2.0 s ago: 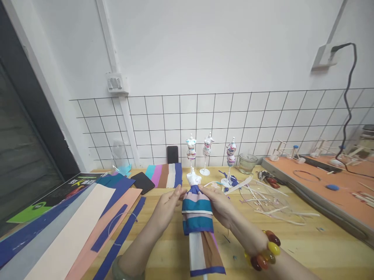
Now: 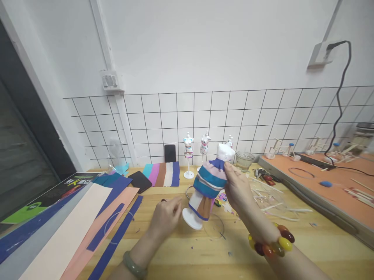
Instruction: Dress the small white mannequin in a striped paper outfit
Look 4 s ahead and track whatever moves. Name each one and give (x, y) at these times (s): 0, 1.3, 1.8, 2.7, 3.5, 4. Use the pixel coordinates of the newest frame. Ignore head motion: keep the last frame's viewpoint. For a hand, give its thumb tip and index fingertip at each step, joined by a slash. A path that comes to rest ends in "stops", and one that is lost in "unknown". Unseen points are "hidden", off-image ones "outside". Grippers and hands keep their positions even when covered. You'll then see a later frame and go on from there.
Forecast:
white mannequin in striped paper dress: (209, 185) (192, 198) (192, 199) (194, 198) (192, 198) (189, 203)
left hand: (180, 205)/(184, 203) (200, 217)/(198, 213) (200, 220)/(198, 209) (195, 179)/(178, 156) (194, 176)/(181, 161) (191, 175)/(179, 162)
right hand: (223, 163)/(216, 165) (201, 183)/(197, 174) (208, 203)/(206, 202) (203, 206)/(199, 198) (202, 209)/(197, 196) (200, 216)/(194, 198)

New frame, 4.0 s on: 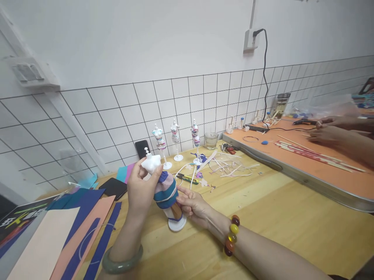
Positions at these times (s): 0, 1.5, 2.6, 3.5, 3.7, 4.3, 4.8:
white mannequin in striped paper dress: (166, 192) (169, 196) (172, 195) (171, 195) (160, 185) (151, 183) (149, 191)
left hand: (161, 165)/(149, 156) (167, 168)/(157, 160) (169, 168)/(154, 165) (168, 167)/(152, 165) (159, 165)/(146, 156) (147, 165)/(130, 151) (139, 163)/(125, 159)
right hand: (178, 199)/(172, 186) (168, 215)/(172, 189) (167, 216)/(179, 185) (167, 216)/(182, 185) (168, 212)/(183, 185) (172, 207)/(177, 193) (173, 202)/(180, 207)

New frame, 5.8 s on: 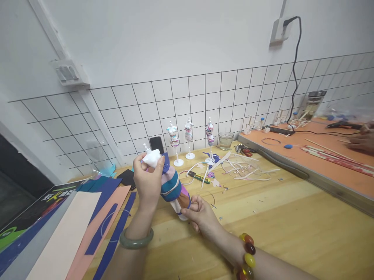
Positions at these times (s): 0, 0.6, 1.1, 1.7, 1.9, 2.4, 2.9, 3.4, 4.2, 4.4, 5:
white mannequin in striped paper dress: (170, 185) (169, 185) (168, 184) (169, 181) (169, 181) (165, 182) (162, 180) (162, 181) (165, 177) (166, 178) (169, 182)
left hand: (163, 158)/(148, 153) (161, 157)/(145, 152) (160, 157)/(145, 152) (159, 157)/(146, 146) (159, 157)/(145, 146) (158, 158)/(146, 148) (158, 159)/(144, 151) (163, 164)/(151, 151) (163, 163)/(150, 154) (166, 164)/(154, 153) (169, 165)/(153, 146)
right hand: (180, 209)/(191, 204) (189, 194)/(194, 197) (191, 195)/(197, 192) (190, 195)/(191, 192) (191, 195)/(193, 191) (190, 197)/(192, 192) (188, 200)/(191, 193) (186, 204)/(188, 195) (185, 204)/(187, 196) (185, 205)/(186, 196) (186, 202)/(187, 197)

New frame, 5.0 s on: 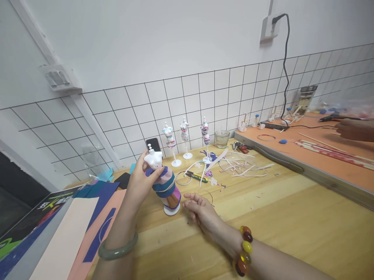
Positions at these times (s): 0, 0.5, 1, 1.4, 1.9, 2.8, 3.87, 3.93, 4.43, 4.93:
white mannequin in striped paper dress: (165, 184) (166, 184) (165, 185) (162, 186) (162, 179) (163, 176) (161, 179) stops
long blue paper strip: (121, 226) (121, 226) (121, 226) (121, 226) (121, 226) (121, 226) (121, 226) (121, 226) (119, 233) (118, 237)
short blue paper strip: (99, 234) (99, 234) (99, 234) (99, 234) (99, 234) (99, 234) (99, 234) (99, 234) (99, 234) (100, 242)
left hand: (164, 166)/(148, 148) (166, 169)/(151, 149) (165, 168)/(156, 152) (164, 167)/(152, 151) (160, 162)/(135, 150) (145, 174)/(130, 165) (163, 193)/(156, 191) (163, 193)/(157, 192) (135, 198)/(135, 196) (132, 210)/(128, 206)
right hand: (184, 203)/(185, 197) (184, 202)/(185, 197) (183, 204)/(184, 198) (184, 205)/(184, 198) (184, 205)/(184, 198) (184, 207)/(182, 201) (175, 213)/(177, 208) (175, 213)/(177, 208) (177, 215)/(179, 209) (176, 218)/(178, 213)

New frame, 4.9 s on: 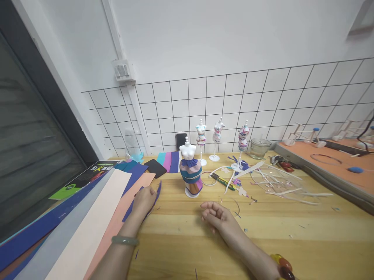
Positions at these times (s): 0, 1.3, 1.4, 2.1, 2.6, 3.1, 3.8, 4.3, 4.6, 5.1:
long blue paper strip: (149, 210) (197, 226) (198, 225) (188, 206) (183, 208) (187, 208) (192, 210) (189, 211) stops
short blue paper strip: (131, 208) (161, 211) (162, 209) (153, 205) (136, 200) stops
thin curled white strip: hidden (176, 243) (177, 242) (168, 212) (139, 198) stops
left hand: (157, 192)/(154, 188) (198, 219)/(201, 223) (197, 220)/(199, 222) (174, 198)/(163, 209) (171, 190)/(170, 195) (189, 213)/(189, 208) (191, 213)/(184, 216) (189, 208)/(184, 217) (188, 212)/(184, 217) (188, 208)/(182, 221)
right hand: (201, 212)/(201, 209) (198, 215)/(201, 210) (199, 214)/(202, 208) (215, 195)/(218, 192) (215, 195)/(217, 192) (212, 199)/(215, 193) (206, 203)/(206, 201) (203, 213)/(203, 205) (204, 206)/(204, 208) (205, 209)/(203, 208)

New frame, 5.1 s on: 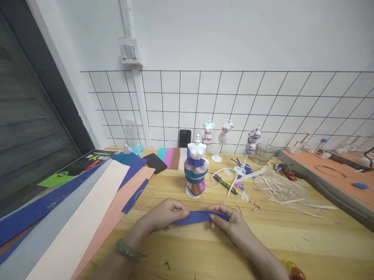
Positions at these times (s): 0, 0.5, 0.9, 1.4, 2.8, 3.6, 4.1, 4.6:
long blue paper strip: (193, 218) (194, 216) (194, 216) (194, 216) (210, 212) (211, 212) (209, 211) (208, 215)
left hand: (192, 211)/(183, 223) (191, 211)/(185, 221) (191, 210)/(182, 222) (192, 217)/(184, 222) (182, 208)/(180, 207) (181, 209)/(177, 209) (180, 210)/(177, 210) (183, 213)/(178, 213)
right hand: (209, 213)/(206, 211) (214, 204)/(215, 224) (217, 201)/(212, 223) (211, 211)/(211, 217) (247, 220)/(242, 218) (247, 221)/(245, 221) (247, 221)/(242, 219) (237, 219)/(247, 224)

